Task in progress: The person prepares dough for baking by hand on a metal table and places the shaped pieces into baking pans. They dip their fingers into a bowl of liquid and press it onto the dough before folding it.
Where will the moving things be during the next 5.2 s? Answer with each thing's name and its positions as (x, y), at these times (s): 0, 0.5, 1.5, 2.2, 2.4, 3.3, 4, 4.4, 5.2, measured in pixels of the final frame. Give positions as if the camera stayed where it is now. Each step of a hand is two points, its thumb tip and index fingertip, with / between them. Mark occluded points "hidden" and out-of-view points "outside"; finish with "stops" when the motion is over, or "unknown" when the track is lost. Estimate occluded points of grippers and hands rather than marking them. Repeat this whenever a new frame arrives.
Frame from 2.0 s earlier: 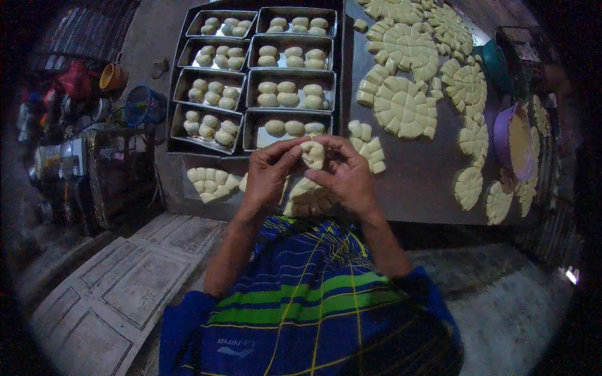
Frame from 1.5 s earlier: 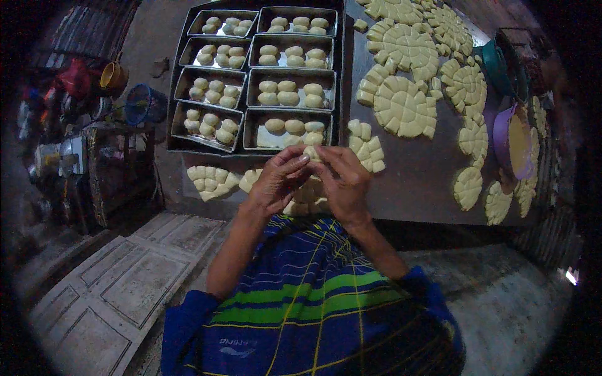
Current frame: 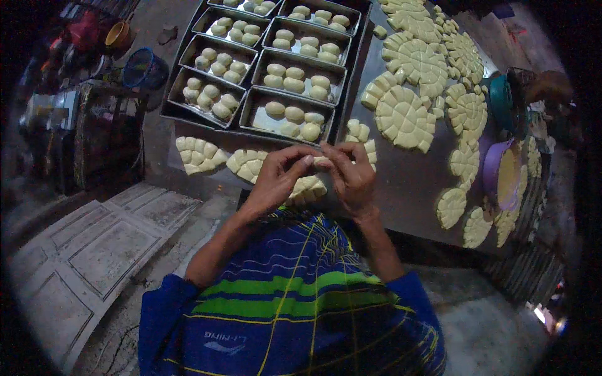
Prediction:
filled dough ball: (315, 164) (309, 171) (271, 121) hidden hidden (271, 119) (267, 120) (262, 116) (265, 121)
left hand: (317, 161)/(321, 156) (303, 168)/(300, 161) (206, 124)/(202, 106) (199, 132)/(196, 119) (201, 131)/(198, 119) (259, 128)/(262, 124) (261, 131)/(265, 126) (257, 123)/(255, 110) (378, 219)/(372, 212)
right hand: (326, 164)/(326, 149) (310, 165)/(312, 159) (280, 127)/(276, 110) (283, 126)/(272, 116) (279, 123)/(273, 116) (286, 115)/(277, 103) (275, 114)/(267, 105) (279, 123)/(273, 105) (432, 211)/(433, 206)

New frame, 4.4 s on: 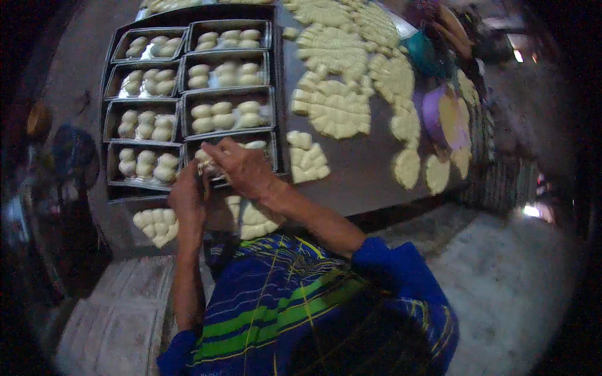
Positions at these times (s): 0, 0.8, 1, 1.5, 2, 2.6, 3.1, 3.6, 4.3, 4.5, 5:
dough piece with yellow filling: hidden (409, 143) (409, 143) (409, 143) (408, 138) (362, 199) (392, 181) (418, 183) (437, 158) (441, 152) (450, 138)
dough piece with brown filling: hidden hidden hidden hidden hidden (342, 191) (365, 164) (385, 110) stops
left hand: (204, 173)/(197, 161) (348, 211)/(341, 207) (363, 214)/(354, 208) (372, 211)/(369, 204) (352, 209)/(347, 205) (362, 195)/(358, 191) (376, 160)/(371, 161) (412, 139)/(401, 124) (448, 179)/(451, 172) (446, 183)/(448, 177) (418, 167)/(413, 165)
right hand: (224, 165)/(212, 149) (391, 180)/(390, 175) (416, 182)/(416, 177) (415, 158)/(417, 154) (412, 134)/(412, 130) (365, 194)/(358, 188) (403, 183)/(397, 176) (421, 184)/(417, 175) (455, 178)/(440, 173) (457, 187)/(441, 184) (450, 143)/(447, 135)

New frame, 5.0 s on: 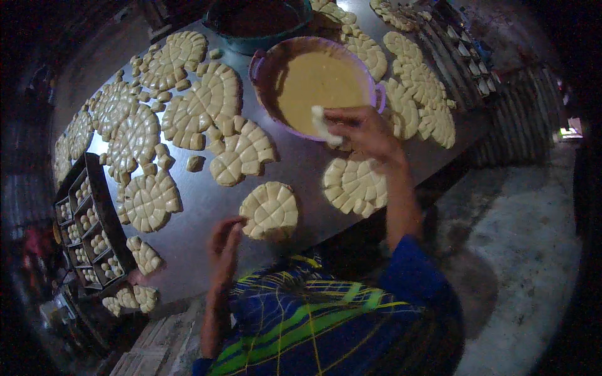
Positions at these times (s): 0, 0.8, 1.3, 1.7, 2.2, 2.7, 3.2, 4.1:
dough piece with yellow filling: (325, 126) (318, 128) (241, 211) (196, 244) (191, 275) (175, 261) (181, 257) (196, 260)
left hand: (239, 227)/(243, 221) (213, 241)/(217, 237) (223, 228)/(238, 219) (183, 252)/(190, 240) (178, 279)/(184, 270) (169, 267)/(173, 254) (169, 264)/(171, 252) (188, 270)/(189, 265)
right hand: (331, 134)/(322, 122) (319, 128)/(306, 121) (247, 220)/(233, 184) (214, 256)/(199, 247) (198, 274)/(186, 268) (179, 275)/(166, 267) (186, 271)/(176, 258) (191, 265)/(193, 262)

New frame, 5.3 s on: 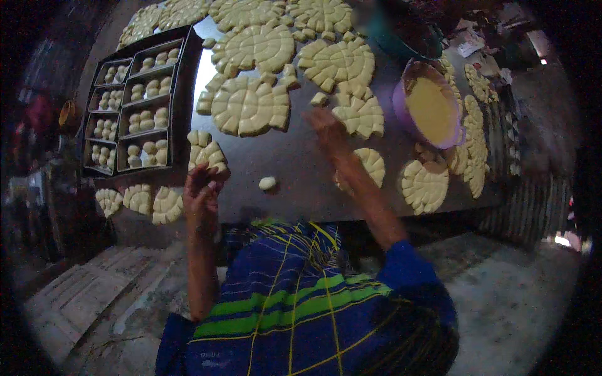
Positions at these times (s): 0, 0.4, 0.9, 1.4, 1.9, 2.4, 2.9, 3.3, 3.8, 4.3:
dough piece with brown filling: (319, 99) (313, 105) (342, 113) (384, 127) (390, 42) (386, 46) (384, 43) (392, 29) (343, 114) (298, 152)
left hand: (213, 184)/(205, 165) (240, 181)/(235, 166) (338, 156)/(332, 147) (356, 154)/(356, 149) (232, 178)/(234, 177) (238, 175)/(241, 175) (241, 171)/(244, 172) (248, 174)/(252, 174) (322, 132)/(334, 128) (271, 151)/(279, 146)
right hand: (313, 127)/(303, 119) (312, 102)/(312, 104) (311, 158)/(298, 161) (393, 133)/(387, 121) (390, 41)/(384, 36) (387, 44)/(378, 43) (391, 46)/(382, 42) (392, 32)/(382, 22) (355, 123)/(345, 87) (313, 159)/(312, 141)

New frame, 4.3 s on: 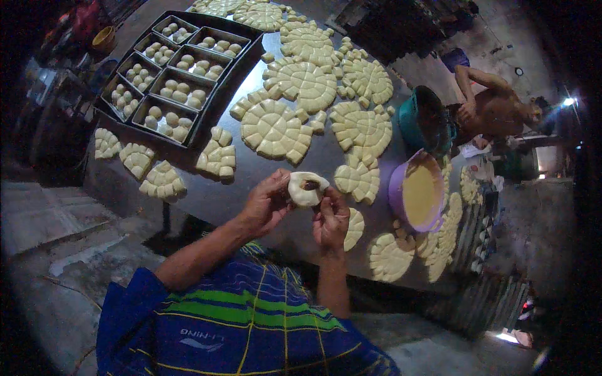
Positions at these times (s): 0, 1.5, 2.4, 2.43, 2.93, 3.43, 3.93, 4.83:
dough piece with brown filling: (307, 188) (295, 198) (288, 199) (287, 200) (286, 212) (267, 234) (250, 227) (256, 207)
left hand: (286, 177)/(293, 177) (291, 199)/(294, 186) (285, 194)/(287, 194) (283, 194)/(286, 195) (276, 210)/(277, 207) (260, 230)/(261, 225) (251, 227)/(250, 201) (209, 188)/(211, 177)
right hand: (316, 199)/(321, 184) (300, 198)/(303, 191) (291, 212)/(291, 200) (291, 213)/(290, 201) (278, 210)/(281, 200) (267, 230)/(265, 227) (253, 229)/(253, 216) (257, 216)/(262, 197)

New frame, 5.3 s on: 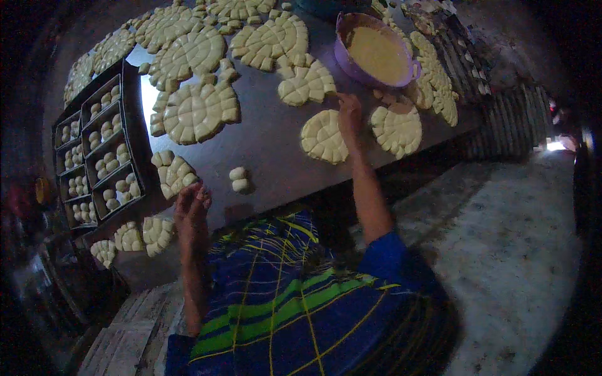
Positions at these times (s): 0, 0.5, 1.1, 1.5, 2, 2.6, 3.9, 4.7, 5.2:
dough piece with yellow filling: (330, 91) (333, 100) (354, 115) (375, 132) (343, 37) (340, 45) (297, 128) (275, 149) (252, 142)
left hand: (201, 193)/(197, 185) (231, 187)/(225, 179) (359, 151)/(352, 140) (314, 141)/(322, 131) (259, 151)/(264, 152) (268, 140)/(272, 141) (272, 126)/(281, 125) (270, 147)/(274, 142) (246, 133)/(259, 129)
right hand: (338, 103)/(334, 95) (336, 103)/(335, 99) (349, 155)/(322, 160) (367, 134)/(349, 129) (337, 37)/(332, 31) (333, 47)/(328, 41) (312, 141)/(306, 121) (296, 148)/(286, 135) (274, 147)/(256, 127)

